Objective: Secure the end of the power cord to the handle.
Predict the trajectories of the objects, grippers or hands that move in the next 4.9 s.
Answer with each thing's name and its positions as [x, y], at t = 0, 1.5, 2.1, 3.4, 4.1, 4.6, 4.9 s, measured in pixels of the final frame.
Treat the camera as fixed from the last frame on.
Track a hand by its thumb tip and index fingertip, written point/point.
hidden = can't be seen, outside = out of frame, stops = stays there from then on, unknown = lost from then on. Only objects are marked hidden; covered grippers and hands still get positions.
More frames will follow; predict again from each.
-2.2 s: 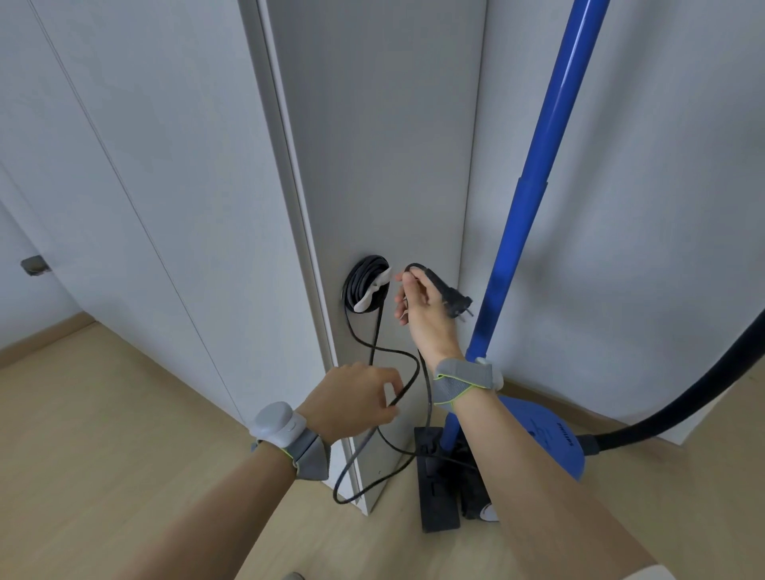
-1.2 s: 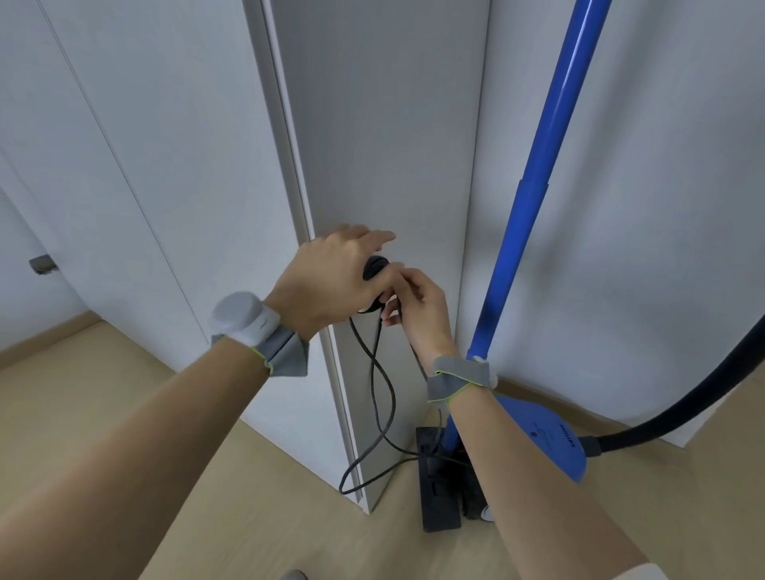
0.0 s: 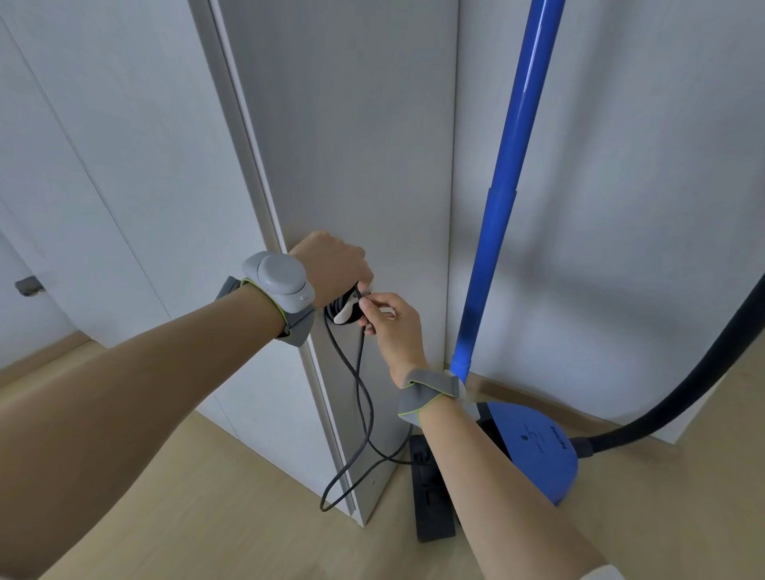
black power cord with plug: [356, 301] [355, 301] [355, 301] [342, 295] [319, 229] [325, 228] [350, 217]
left hand: [344, 264]/[370, 276] [340, 266]/[364, 282] [336, 259]/[351, 277] [328, 262]/[317, 274] [331, 263]/[330, 277] [323, 268]/[325, 269] [330, 262]/[322, 262]

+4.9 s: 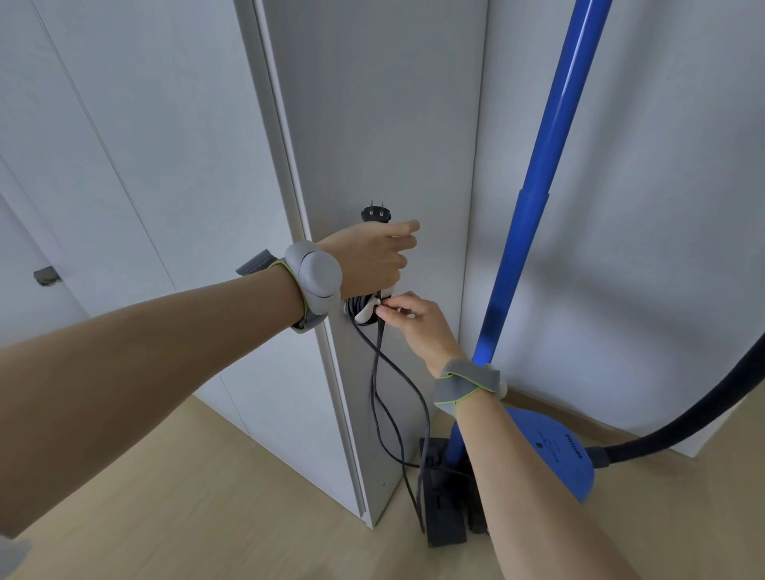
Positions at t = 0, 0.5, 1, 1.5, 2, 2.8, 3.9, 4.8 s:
black power cord with plug: [375, 216] [383, 214] [367, 218] [367, 219] [365, 219] [371, 217] [383, 213] [412, 248]
left hand: [355, 262]/[347, 262] [360, 266]/[358, 277] [364, 271]/[364, 287] [365, 276]/[364, 287] [363, 275]/[362, 288] [366, 266]/[360, 285] [366, 263]/[355, 269] [378, 267]/[395, 271]

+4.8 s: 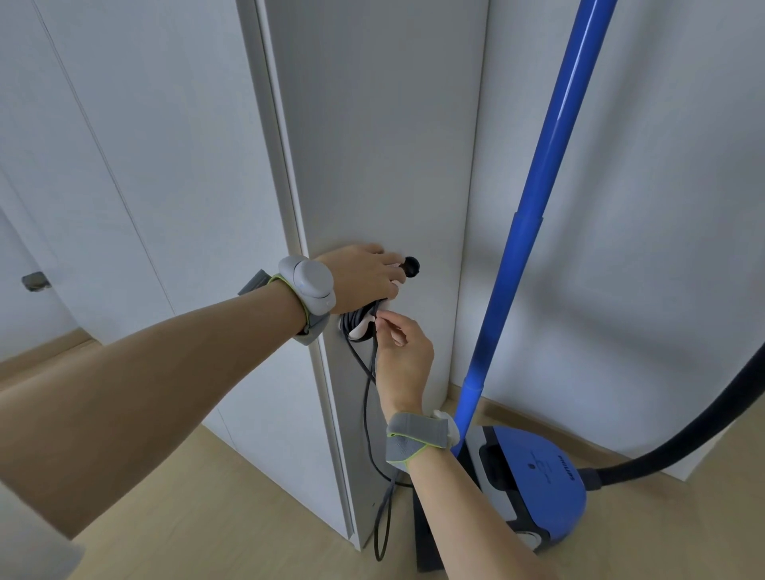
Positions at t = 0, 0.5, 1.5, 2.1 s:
black power cord with plug: [408, 267] [422, 296] [426, 310] [416, 308]
left hand: [374, 284]/[390, 288] [388, 287]/[392, 271] [392, 295]/[389, 287] [391, 289]/[390, 286]

